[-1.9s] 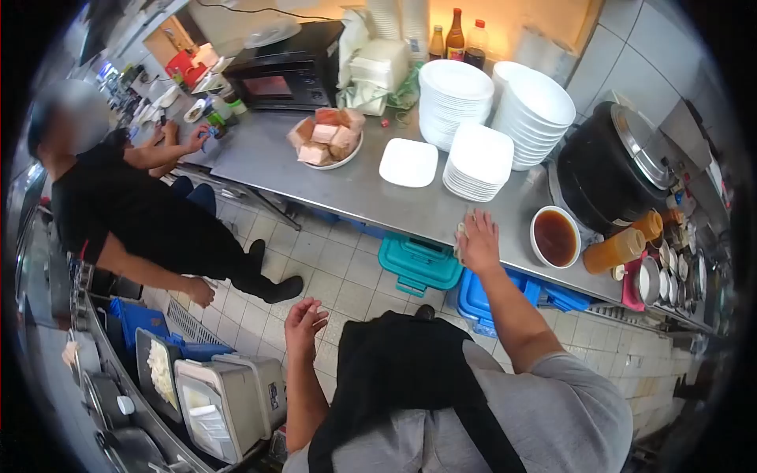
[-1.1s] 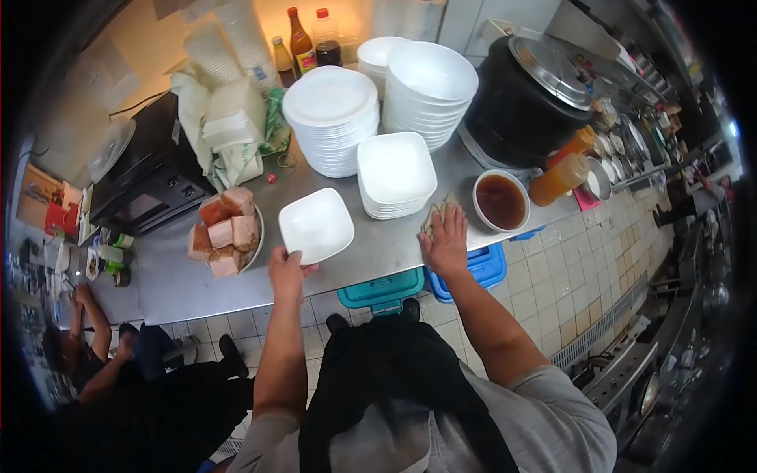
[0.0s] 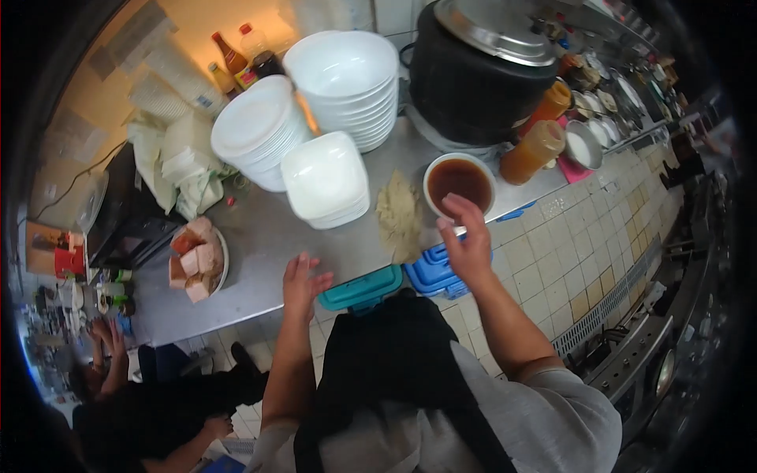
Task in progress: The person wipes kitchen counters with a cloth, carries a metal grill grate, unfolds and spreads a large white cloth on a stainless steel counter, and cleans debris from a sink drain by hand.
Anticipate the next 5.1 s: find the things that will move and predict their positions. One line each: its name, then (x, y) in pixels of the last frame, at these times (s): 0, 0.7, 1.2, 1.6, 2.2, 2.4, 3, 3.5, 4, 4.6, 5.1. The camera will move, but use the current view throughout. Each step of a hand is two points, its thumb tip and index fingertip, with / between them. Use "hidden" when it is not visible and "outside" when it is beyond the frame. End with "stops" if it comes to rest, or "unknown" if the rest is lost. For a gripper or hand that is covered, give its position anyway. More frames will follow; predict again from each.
beige rag: (400, 215) (400, 215) (400, 215) (400, 215) (304, 211) (298, 216) (282, 218) (280, 212) (286, 223) stops
square white dish: (323, 174) (288, 216) (226, 206) stops
stack of square white dishes: (328, 187) (291, 226) (236, 214) stops
white bowl of brown broth: (459, 187) (459, 187) (459, 187) (459, 187) (452, 190) (455, 189) (459, 193) (459, 193) (460, 194) (399, 194) (360, 192)
left hand: (302, 253)/(308, 255) (281, 253)/(262, 228) (213, 235)/(210, 232) (405, 243)/(395, 224) (330, 226)/(310, 209) (326, 232)/(305, 215) (318, 221)/(284, 210) (314, 214)/(281, 200) (336, 219)/(318, 206) (380, 213)/(373, 214) (319, 218)/(314, 219)
right hand: (440, 226)/(445, 203) (302, 228)/(315, 205) (334, 254)/(338, 229) (513, 218)/(513, 209) (495, 196)/(498, 182) (475, 167)/(477, 148) (389, 93)/(390, 97) (377, 118)/(393, 110) (494, 190)/(496, 184) (438, 196)/(435, 185) (439, 160)/(446, 151)

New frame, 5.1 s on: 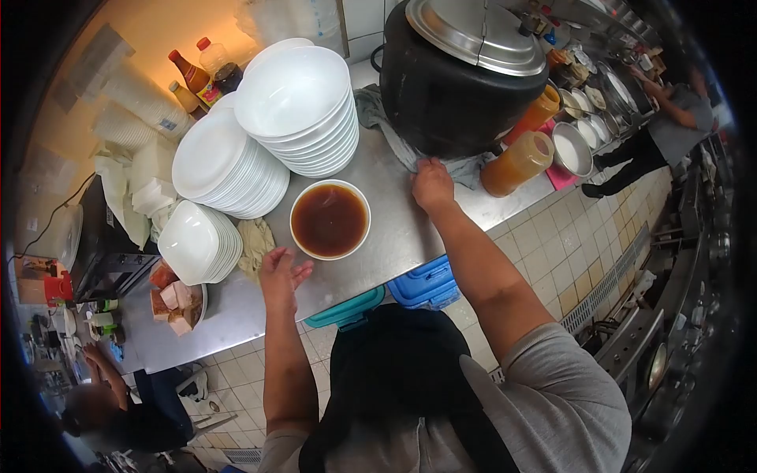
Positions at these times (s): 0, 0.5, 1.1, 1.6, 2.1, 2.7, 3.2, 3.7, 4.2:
light blue-grey cloth: (416, 160) (396, 162) (413, 186) (557, 306) (637, 351) (662, 334) (682, 341) (690, 332) (708, 328)
left hand: (290, 250)/(285, 250) (249, 278)/(250, 273) (292, 304)/(289, 292) (478, 292)/(476, 277) (601, 298)/(608, 278) (661, 323)/(662, 322) (689, 336)/(687, 334) (690, 338)/(691, 336) (708, 333)/(710, 333)
right hand: (415, 175)/(422, 165) (433, 186)/(433, 180) (412, 220)/(411, 212) (586, 305)/(582, 302) (643, 340)/(642, 338) (659, 357)/(659, 354) (678, 359)/(682, 337) (688, 330)/(684, 330) (704, 322)/(702, 328)

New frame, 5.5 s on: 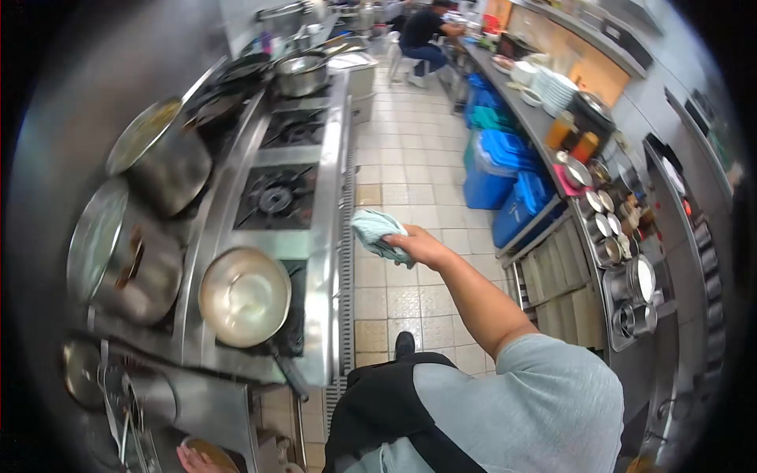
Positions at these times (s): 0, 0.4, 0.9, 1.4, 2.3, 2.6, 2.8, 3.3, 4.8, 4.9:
light blue-grey cloth: (378, 233) (488, 209) (506, 211) (517, 147) (542, 84) (560, 90) (553, 106) (556, 117) stops
left hand: (191, 452)/(184, 450) (256, 244)/(249, 236) (343, 128)/(341, 125) (361, 185)/(360, 190) (409, 92)/(407, 94) (426, 103)/(425, 106) (429, 99)/(429, 101) (507, 85)/(511, 83) stops
right hand: (385, 245)/(385, 243) (500, 206)/(501, 197) (518, 202)/(518, 209) (533, 143)/(529, 143) (553, 79)/(558, 80) (564, 92)/(570, 96) (546, 111)/(553, 112) (545, 116)/(549, 122) stops

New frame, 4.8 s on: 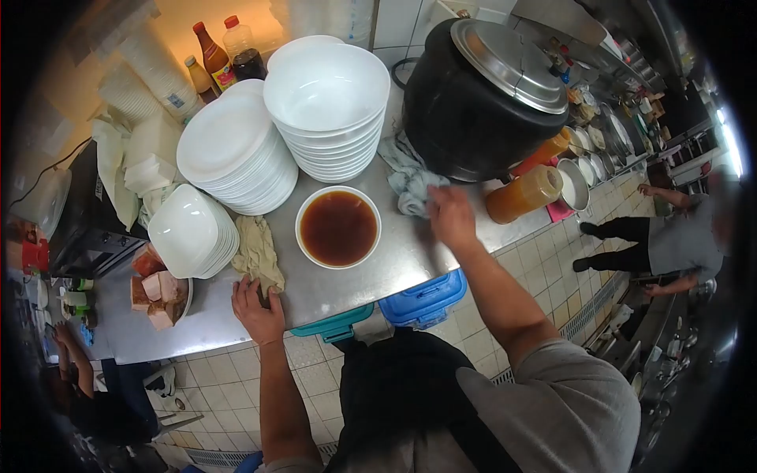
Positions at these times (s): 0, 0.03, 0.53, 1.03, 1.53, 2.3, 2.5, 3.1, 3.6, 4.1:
light blue-grey cloth: (410, 179) (412, 179) (414, 169) (400, 186) (393, 167) (402, 163) (409, 170) (533, 297) (589, 347) (637, 327)
left hand: (270, 291)/(257, 282) (270, 291)/(256, 282) (270, 291)/(256, 282) (271, 290)/(257, 281) (266, 294)/(251, 288) (270, 295)/(254, 288) (271, 294)/(257, 286) (294, 306)/(280, 294) (563, 349)/(570, 331) (651, 310)/(652, 317)
right hand: (434, 202)/(433, 188) (431, 209)/(430, 194) (446, 202)/(446, 184) (423, 178)/(420, 165) (402, 168)/(395, 157) (423, 179)/(414, 163) (438, 205)/(427, 185) (560, 310)/(561, 295) (609, 359)/(612, 349) (633, 344)/(627, 324)

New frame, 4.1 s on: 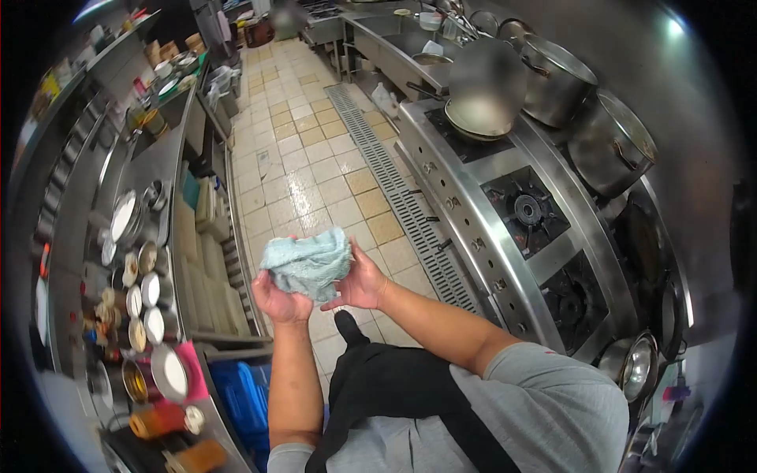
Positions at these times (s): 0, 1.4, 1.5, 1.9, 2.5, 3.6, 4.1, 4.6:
light blue-grey cloth: (307, 263) (390, 13) (406, 3) (435, 21) (456, 74) (401, 172) (363, 302) (280, 451)
left hand: (259, 268)/(281, 239) (397, 11)/(398, 7) (412, 4)/(412, 1) (436, 25)/(437, 24) (443, 41)/(448, 45) (404, 168)/(405, 186) (366, 313)/(378, 326) (406, 433)/(413, 436)
right hand: (352, 237)/(317, 253) (381, 18)/(385, 18) (394, 12)/(402, 11) (420, 26)/(425, 29) (438, 71)/(453, 83) (386, 163)/(392, 182) (306, 291)/(305, 294) (243, 467)/(247, 463)

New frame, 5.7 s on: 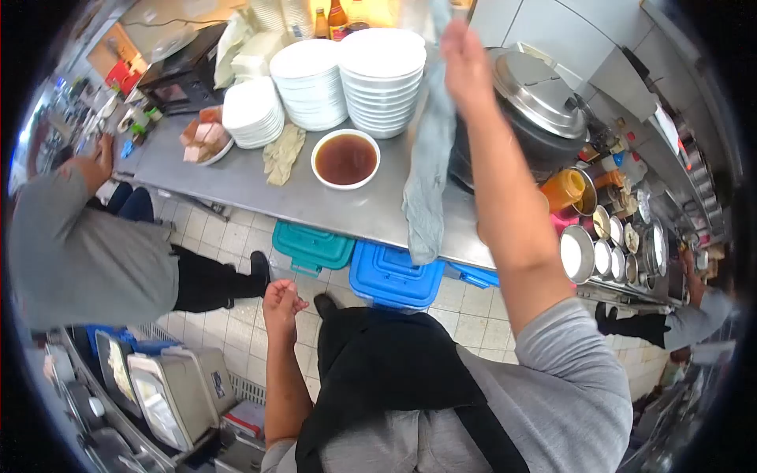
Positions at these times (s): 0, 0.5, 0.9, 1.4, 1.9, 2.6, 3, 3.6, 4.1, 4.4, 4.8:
light blue-grey cloth: (431, 154) (421, 165) (421, 163) (426, 132) (423, 143) (415, 169) (421, 159) (426, 161) (433, 177) stops
left hand: (292, 285)/(290, 282) (290, 199)/(288, 197) (288, 201)/(287, 200) (286, 199)/(284, 200) stops
right hand: (447, 46)/(451, 32) (419, 220)/(427, 201) (426, 177)/(425, 164) (411, 134)/(422, 117) (417, 167)/(423, 165) (419, 147)/(420, 145) (415, 122)/(431, 105) (410, 167)/(435, 157) (425, 221)/(438, 204) (436, 206)/(447, 189) (433, 199)/(434, 194)

